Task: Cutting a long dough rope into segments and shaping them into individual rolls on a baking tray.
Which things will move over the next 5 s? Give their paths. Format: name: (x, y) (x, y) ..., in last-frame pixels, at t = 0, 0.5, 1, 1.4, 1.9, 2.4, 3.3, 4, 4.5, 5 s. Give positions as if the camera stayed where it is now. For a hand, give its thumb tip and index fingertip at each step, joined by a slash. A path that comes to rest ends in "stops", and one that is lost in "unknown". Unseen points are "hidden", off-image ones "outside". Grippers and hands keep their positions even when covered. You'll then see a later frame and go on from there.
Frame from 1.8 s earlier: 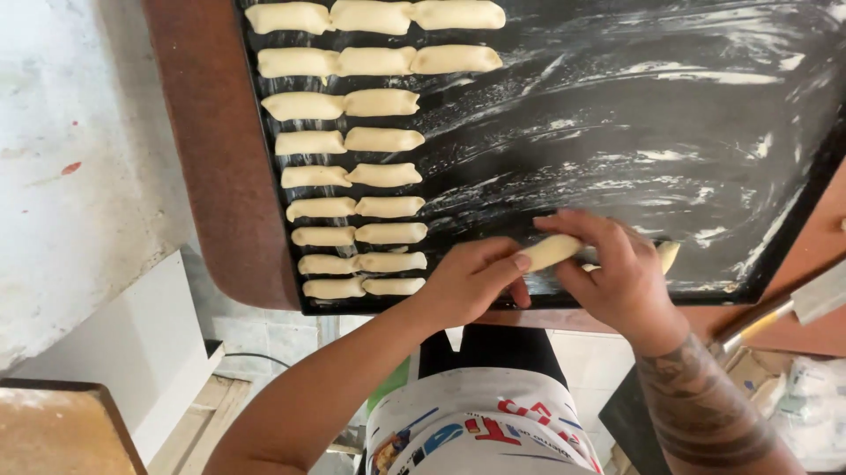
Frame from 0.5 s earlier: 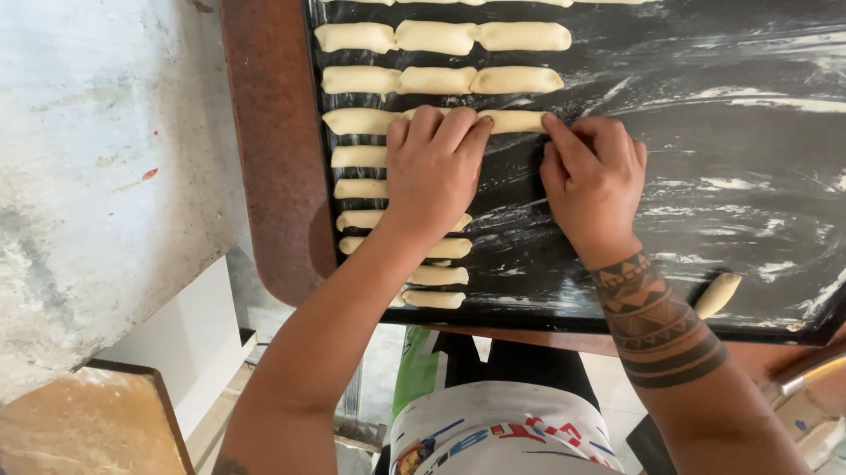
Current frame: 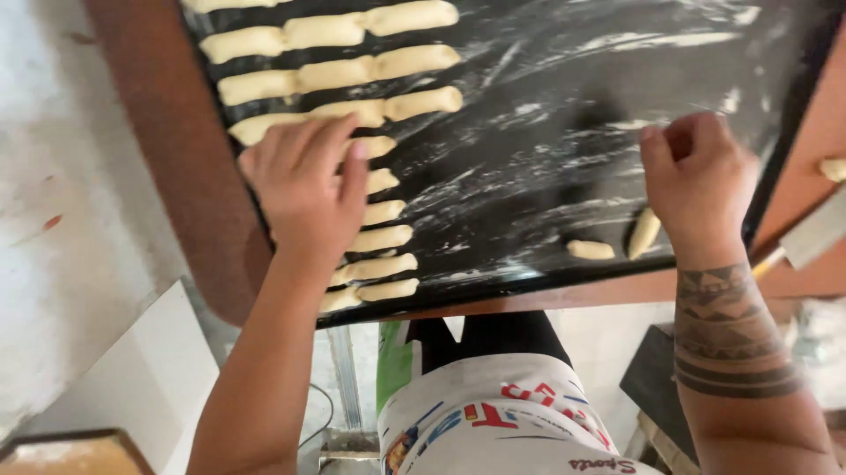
short dough roll: (644, 232) (546, 255) (472, 213) (431, 141) stops
short dough roll: (591, 249) (591, 249) (591, 249) (588, 251) (586, 253) (584, 255) (438, 185) (430, 170) stops
left hand: (362, 139)/(364, 126) (522, 242)/(524, 235) (443, 222)/(457, 197) (396, 149)/(401, 141) (407, 165)/(400, 145) (482, 248)/(489, 238) (410, 194)/(407, 171) (377, 183)/(385, 178) (391, 207)/(395, 195) (393, 193)/(394, 180)
right hand: (644, 136)/(664, 147) (556, 257)/(553, 231) (492, 200)/(476, 191) (457, 143)/(453, 124) (472, 159)/(473, 130) (583, 259)/(584, 248) (463, 182)/(462, 164) (516, 65)/(516, 48) outside unknown

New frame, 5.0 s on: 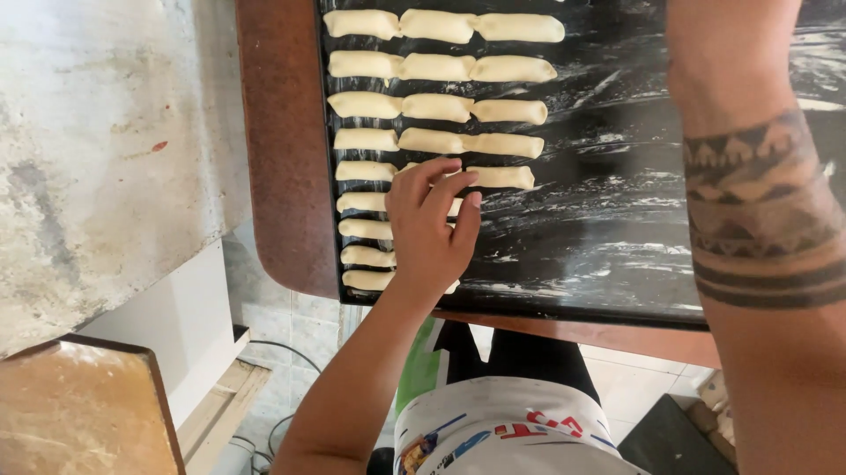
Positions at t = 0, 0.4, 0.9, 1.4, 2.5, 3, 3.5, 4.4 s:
short dough roll: hidden (521, 238) (506, 211) (501, 210) (492, 212) stops
left hand: (475, 192)/(478, 181) (489, 249)/(488, 238) (472, 203)/(476, 204) (472, 224)/(475, 213) (407, 346)/(412, 314) (468, 424)/(477, 394) outside outside

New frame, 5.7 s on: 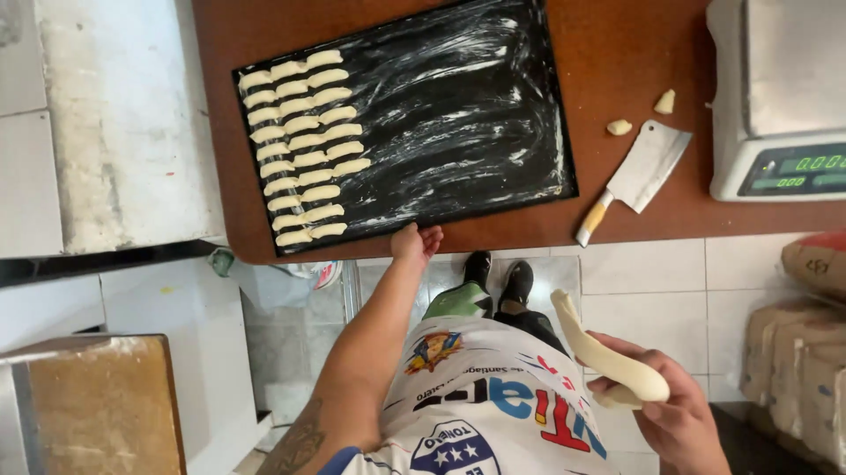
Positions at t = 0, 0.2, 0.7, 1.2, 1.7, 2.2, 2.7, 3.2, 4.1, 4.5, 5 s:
black baking tray: (403, 121) (394, 96) (380, 113) stops
long dough rope: (611, 363) (602, 322) (478, 235) (426, 234) (410, 222) (413, 210) (404, 213) (408, 211) (408, 205) (391, 208) (378, 206)
cleaver with yellow handle: (644, 170) (644, 170) (644, 170) (644, 170) (644, 170) (644, 170) (644, 170) (644, 170) (454, 211) (370, 229) (300, 230)
left hand: (413, 222)/(430, 225) (399, 200)/(415, 200) (439, 269)/(438, 259) (343, 248)/(349, 233) (373, 238)/(374, 210) (388, 226)/(378, 189) (356, 236)/(347, 203) (337, 234)/(328, 203) (311, 233)/(301, 210) (304, 233)/(295, 219) (297, 231)/(290, 221)
right hand: (646, 404)/(626, 388) (628, 341)/(607, 334) (511, 242)/(505, 228) (482, 236)/(494, 214) (412, 228)/(421, 194) (417, 203)/(438, 168) (448, 202)/(476, 169) (469, 201)/(491, 171) (621, 229)/(624, 212) (383, 273)/(386, 264) (324, 278)/(315, 243)

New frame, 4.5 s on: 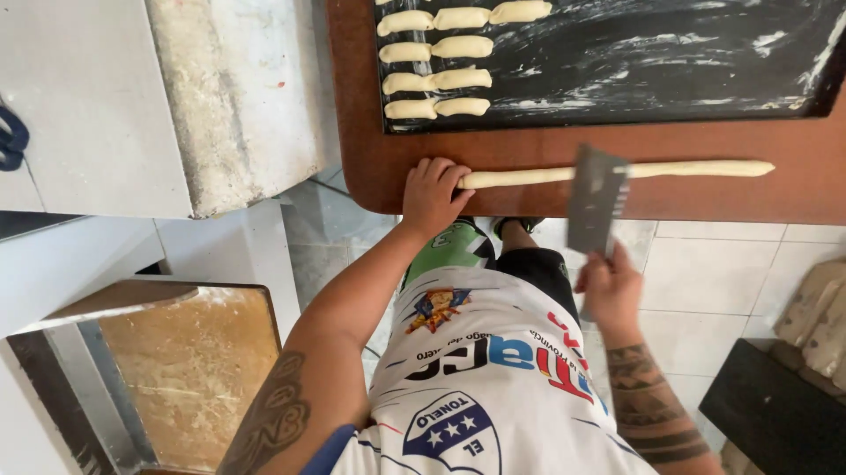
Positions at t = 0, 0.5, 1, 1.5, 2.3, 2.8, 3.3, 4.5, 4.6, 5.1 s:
long dough rope: (611, 172) (607, 172) (607, 174) (618, 174) (623, 175) (623, 177) (663, 170) stops
cleaver with yellow handle: (598, 205) (505, 200) (497, 193) (545, 208) (548, 198) (544, 194) (570, 198) (617, 203) (696, 213) outside
tapered dough piece: hidden hidden hidden hidden hidden hidden (512, 178) (458, 186) stops
short dough roll: hidden hidden hidden hidden hidden hidden hidden (555, 167) (542, 160) (496, 249)
left hand: (471, 189)/(466, 172) (469, 188)/(465, 175) (467, 188)/(465, 176) (476, 198)/(485, 168) (506, 186)/(504, 172) (504, 186)/(504, 173) (506, 189)/(506, 169) (548, 176)/(547, 162) (540, 174)/(534, 159) (497, 264)/(493, 252)
right hand: (597, 258)/(598, 245) (511, 255)/(516, 215) (503, 253)/(507, 210) (542, 263)/(559, 223) (550, 255)/(558, 213) (546, 252)/(554, 207) (563, 254)/(585, 213) (618, 256)/(649, 216) (674, 259)/(712, 231) (841, 190)/outside

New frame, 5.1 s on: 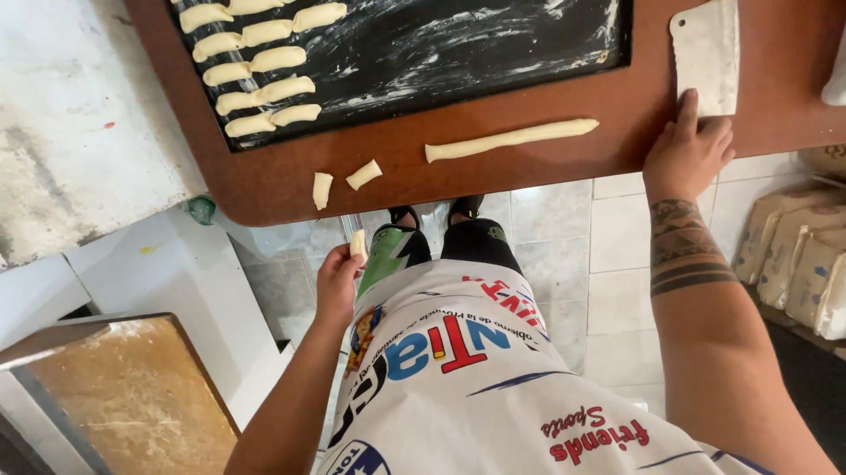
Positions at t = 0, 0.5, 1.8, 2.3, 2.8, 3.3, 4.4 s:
long dough rope: (510, 137) (549, 113) (575, 97) stops
short dough roll: (358, 244) (358, 265) (263, 209) (266, 200) (270, 192) hidden (259, 174)
short dough roll: (364, 174) (364, 174) hidden (390, 181) (396, 152) hidden (386, 145)
left hand: (358, 258)/(359, 247) (357, 275)/(360, 263) (279, 219)/(258, 186) (281, 215)/(271, 186) (278, 201)/(266, 172) (286, 191)/(273, 163) (274, 181)/(235, 150)
right hand: (671, 132)/(688, 98) (584, 123)/(591, 101) (384, 188)/(395, 155) (389, 191)/(399, 161) (401, 168)/(404, 138) (399, 162)/(401, 133) (381, 149)/(411, 121)

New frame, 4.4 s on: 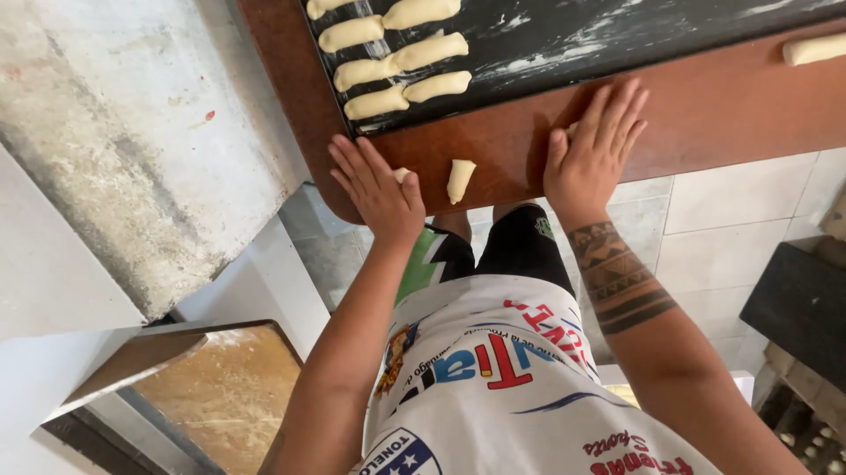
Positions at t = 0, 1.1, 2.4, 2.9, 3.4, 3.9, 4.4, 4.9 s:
short dough roll: (400, 175) (410, 178) (529, 63) outside outside stops
short dough roll: (571, 131) (558, 151) hidden (584, 122) (584, 122) (584, 122) (587, 124) (563, 94)
left hand: (420, 183)/(370, 146) (431, 182)/(399, 142) (504, 75)/(514, 46) (464, 4)/outside outside (476, 6)/outside (528, 114)/(528, 93) (533, 115)/(537, 115)
right hand: (553, 135)/(601, 97) (537, 146)/(595, 103) (553, 93)/(549, 58) outside outside (516, 19)/outside (574, 138)/(589, 118) (578, 97)/(556, 80)

